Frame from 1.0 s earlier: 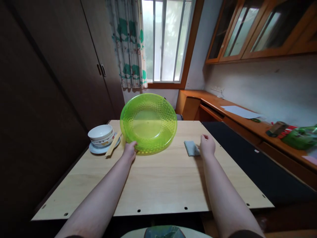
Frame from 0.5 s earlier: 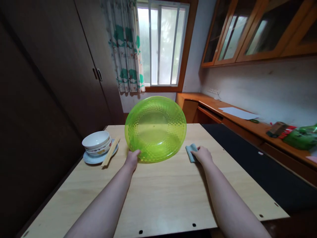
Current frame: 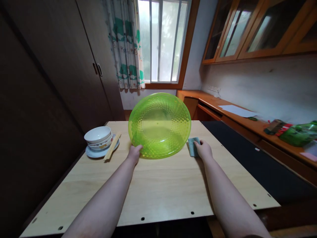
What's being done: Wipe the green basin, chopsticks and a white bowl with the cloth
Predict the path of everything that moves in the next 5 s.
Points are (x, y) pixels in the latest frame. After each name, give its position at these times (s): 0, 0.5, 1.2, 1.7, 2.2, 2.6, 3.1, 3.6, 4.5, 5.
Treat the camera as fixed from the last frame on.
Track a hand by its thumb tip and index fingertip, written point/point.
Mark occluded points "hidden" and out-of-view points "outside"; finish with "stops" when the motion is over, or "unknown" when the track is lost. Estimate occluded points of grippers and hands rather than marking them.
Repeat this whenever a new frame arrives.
translucent green plastic basin: (159, 126) (160, 125) (160, 125) (159, 125) (159, 124) (158, 124) (154, 126) stops
small blue-grey cloth: (193, 147) (163, 135) (153, 144) (160, 141) (157, 142) (155, 141) (155, 143) (153, 144) (155, 144) (150, 146)
left hand: (143, 146)/(142, 139) (143, 147)/(143, 141) (143, 146)/(144, 142) (143, 146)/(143, 140) (144, 146)/(144, 139) (143, 145)/(143, 140) (139, 149)/(138, 142) stops
right hand: (194, 141)/(196, 144) (164, 131)/(164, 132) (147, 152)/(150, 142) (150, 148)/(153, 141) (153, 144)/(152, 142) (149, 149)/(150, 141) (147, 152)/(149, 143) (145, 154)/(147, 144) (148, 152)/(151, 144) (146, 156)/(146, 146)

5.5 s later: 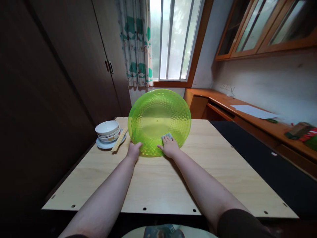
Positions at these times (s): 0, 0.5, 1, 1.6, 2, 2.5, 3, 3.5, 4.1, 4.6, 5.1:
small blue-grey cloth: (167, 138) (161, 141) (161, 141) (158, 141) (165, 140) (161, 141) (165, 139) (164, 142) (164, 141) (160, 143) (165, 141)
left hand: (141, 144)/(140, 136) (140, 143)/(139, 135) (139, 142)/(137, 135) (147, 144)/(144, 138) (143, 140)/(139, 134) (145, 144)/(144, 139) (143, 144)/(143, 137) (143, 144)/(142, 138) (143, 144)/(141, 137) (143, 140)/(142, 134) (149, 146)/(147, 141)
right hand: (156, 144)/(162, 138) (154, 149)/(156, 141) (153, 150)/(156, 141) (152, 149)/(154, 141) (155, 147)/(159, 139) (154, 149)/(157, 141) (164, 142)/(164, 144) (165, 145)/(164, 146) (165, 144)/(164, 145) (160, 145)/(159, 145) (164, 142)/(164, 144)

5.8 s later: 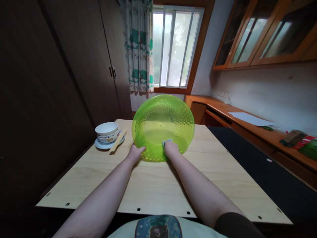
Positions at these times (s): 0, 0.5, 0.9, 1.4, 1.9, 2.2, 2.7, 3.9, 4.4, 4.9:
small blue-grey cloth: (166, 142) (158, 145) (168, 141) (169, 141) (169, 141) (162, 143) (166, 142) (166, 141) (161, 144) (165, 142)
left hand: (145, 147)/(144, 141) (145, 147)/(144, 141) (145, 147)/(144, 140) (145, 147)/(143, 140) (145, 147)/(143, 139) (145, 147)/(143, 138) (145, 147)/(144, 139) (144, 147)/(143, 139) (143, 146)/(141, 138) (144, 143)/(140, 135)
right hand: (166, 146)/(165, 147) (160, 147)/(158, 148) (167, 146)/(165, 147) (169, 145)/(167, 146) (169, 145)/(167, 146) (164, 146)/(162, 148) (166, 146)/(165, 146) (167, 144)/(165, 144) (162, 146)/(160, 146) (166, 145)/(164, 145)

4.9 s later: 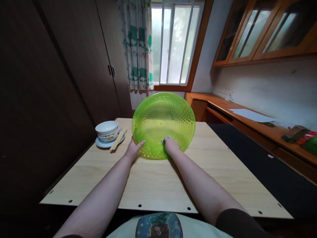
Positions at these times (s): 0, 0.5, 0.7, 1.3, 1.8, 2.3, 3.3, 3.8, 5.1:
small blue-grey cloth: (165, 139) (158, 144) (163, 144) (164, 141) (158, 145) (162, 143) (164, 141) (159, 144) (157, 145)
right hand: (166, 143)/(164, 143) (159, 145)/(157, 144) (165, 144)/(164, 144) (167, 143)/(165, 144) (161, 146)/(160, 147) (164, 145)/(163, 146) (167, 143)/(165, 143) (162, 145)/(161, 146) (158, 146)/(157, 146)

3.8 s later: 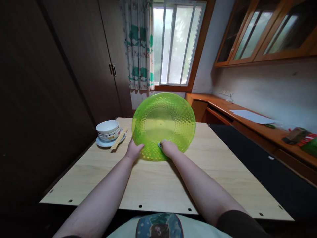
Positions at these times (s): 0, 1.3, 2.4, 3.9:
small blue-grey cloth: (160, 144) (158, 145) (168, 140) (159, 145)

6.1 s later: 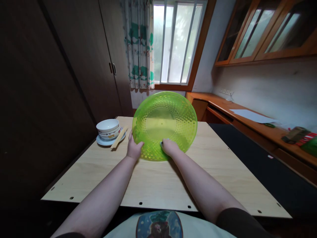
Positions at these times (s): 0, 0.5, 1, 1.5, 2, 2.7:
left hand: (142, 142)/(135, 128) (142, 142)/(135, 128) (142, 141)/(134, 128) (142, 141)/(134, 128) (143, 139)/(134, 127) (146, 142)/(141, 133)

